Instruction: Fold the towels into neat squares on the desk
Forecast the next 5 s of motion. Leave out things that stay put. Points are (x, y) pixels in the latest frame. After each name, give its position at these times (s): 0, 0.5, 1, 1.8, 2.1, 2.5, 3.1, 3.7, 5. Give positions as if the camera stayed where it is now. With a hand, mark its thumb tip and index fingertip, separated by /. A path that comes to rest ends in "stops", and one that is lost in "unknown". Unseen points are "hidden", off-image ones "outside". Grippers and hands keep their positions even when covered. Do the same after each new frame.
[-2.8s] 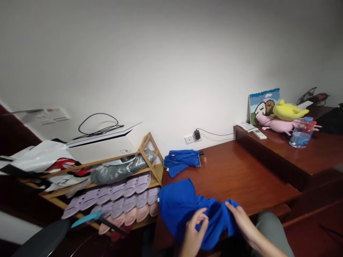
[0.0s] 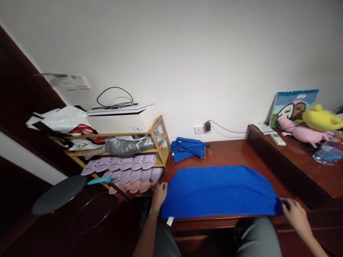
left hand: (166, 184)/(169, 185) (182, 176)/(178, 178) (184, 175)/(181, 171) (171, 170)/(173, 168) (178, 175)/(178, 169) (179, 175)/(179, 168) (180, 175)/(177, 167) stops
right hand: (281, 203)/(279, 200) (260, 171)/(259, 171) (255, 167)/(256, 169) (247, 170)/(246, 167) (244, 169)/(242, 165) (183, 176)/(182, 169) (252, 169)/(255, 164) (237, 164)/(240, 159) (253, 171)/(255, 166)

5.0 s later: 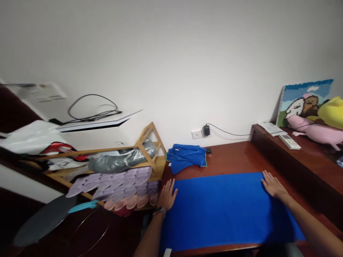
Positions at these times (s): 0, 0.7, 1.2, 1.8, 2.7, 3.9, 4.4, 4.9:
left hand: (176, 189)/(174, 180) (175, 189)/(174, 180) (175, 188)/(173, 180) (180, 205)/(181, 193) (180, 211)/(181, 199) (177, 190)/(175, 180) stops
right hand: (263, 180)/(264, 172) (188, 189)/(189, 180) (263, 179)/(262, 171) (202, 202)/(202, 188) (286, 212)/(281, 198) (264, 181)/(265, 173) (258, 178)/(260, 171) (182, 192)/(183, 182)

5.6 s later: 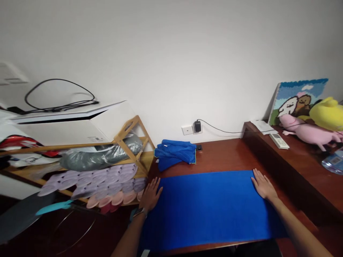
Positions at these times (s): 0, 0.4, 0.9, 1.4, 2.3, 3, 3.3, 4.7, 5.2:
left hand: (162, 188)/(160, 178) (153, 193)/(156, 184) (158, 227)/(158, 210) (158, 226)/(158, 210) (166, 191)/(164, 182) (165, 190)/(164, 181) (165, 190)/(162, 180) (163, 189)/(160, 179) (282, 236)/(279, 227)
right hand: (252, 179)/(253, 171) (241, 180)/(243, 170) (172, 233)/(172, 213) (241, 207)/(240, 194) unknown

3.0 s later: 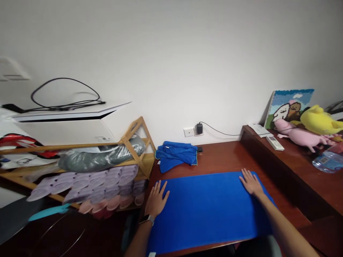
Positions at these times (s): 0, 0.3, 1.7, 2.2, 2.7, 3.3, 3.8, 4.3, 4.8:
blue towel with white tag: (211, 208) (211, 208) hidden (213, 203) (214, 202) (191, 218) (179, 217) (177, 217) (167, 225)
left hand: (168, 191)/(166, 181) (167, 191)/(164, 181) (165, 190)/(162, 180) (280, 230)/(277, 222) (278, 222)/(280, 219) (166, 242)/(167, 233) (143, 255)/(146, 252) unknown
right hand: (238, 178)/(240, 170) (247, 176)/(250, 169) unknown

